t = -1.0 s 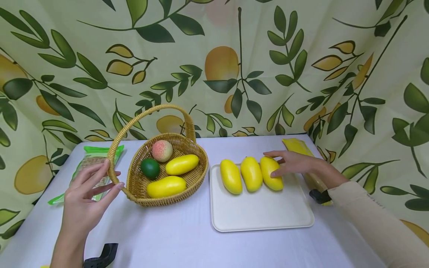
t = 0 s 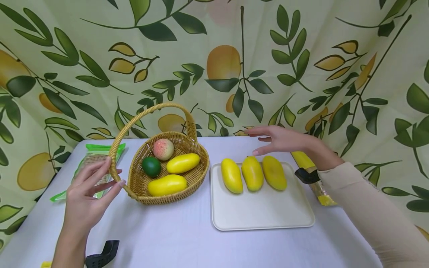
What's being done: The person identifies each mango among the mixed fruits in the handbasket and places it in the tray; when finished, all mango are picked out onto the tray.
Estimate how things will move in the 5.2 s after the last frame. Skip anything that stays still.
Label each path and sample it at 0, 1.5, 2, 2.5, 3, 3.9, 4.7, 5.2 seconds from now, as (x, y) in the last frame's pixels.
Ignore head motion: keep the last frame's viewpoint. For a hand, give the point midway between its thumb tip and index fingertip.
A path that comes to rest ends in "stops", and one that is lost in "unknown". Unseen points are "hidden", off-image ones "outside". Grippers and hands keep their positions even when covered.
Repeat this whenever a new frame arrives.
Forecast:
yellow mango: (183, 163) (183, 163) (183, 163) (183, 162) (183, 163) (185, 166) (185, 164) (184, 151)
right hand: (251, 143) (186, 154) (178, 156) (174, 164) (178, 168) (176, 171) (175, 168) (173, 154)

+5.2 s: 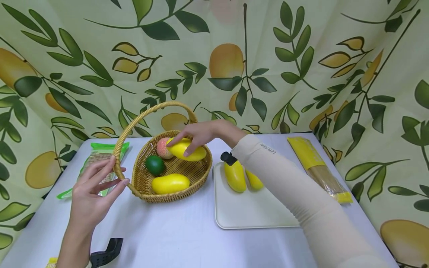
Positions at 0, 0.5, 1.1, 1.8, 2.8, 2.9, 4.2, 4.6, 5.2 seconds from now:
yellow mango: (187, 150) (200, 140) (233, 128) (257, 138) (265, 182) (264, 186) (256, 206) stops
right hand: (176, 153) (191, 142) (227, 126) (255, 135) (263, 181) (263, 185) (255, 205) stops

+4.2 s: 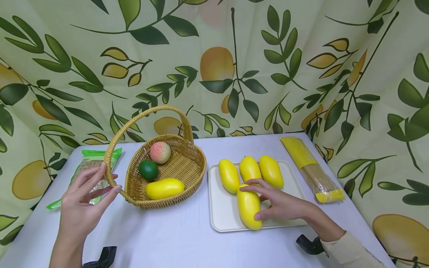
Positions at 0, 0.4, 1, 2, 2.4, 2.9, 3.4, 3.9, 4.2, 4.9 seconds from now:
right hand: (249, 206) (248, 205) (248, 205) (244, 183) (223, 170) (196, 161) (173, 164) (160, 176) (158, 179) (156, 192)

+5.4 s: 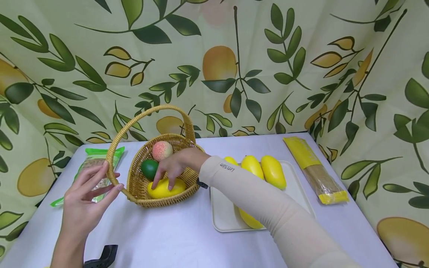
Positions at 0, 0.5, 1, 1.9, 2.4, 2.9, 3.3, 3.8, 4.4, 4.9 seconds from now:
yellow mango: (166, 188) (166, 188) (166, 183) (169, 158) (195, 142) (229, 134) (251, 137) (273, 159) (279, 191) (277, 207)
right hand: (160, 192) (160, 194) (160, 187) (165, 161) (193, 143) (226, 133) (253, 135) (278, 156) (284, 188) (280, 202)

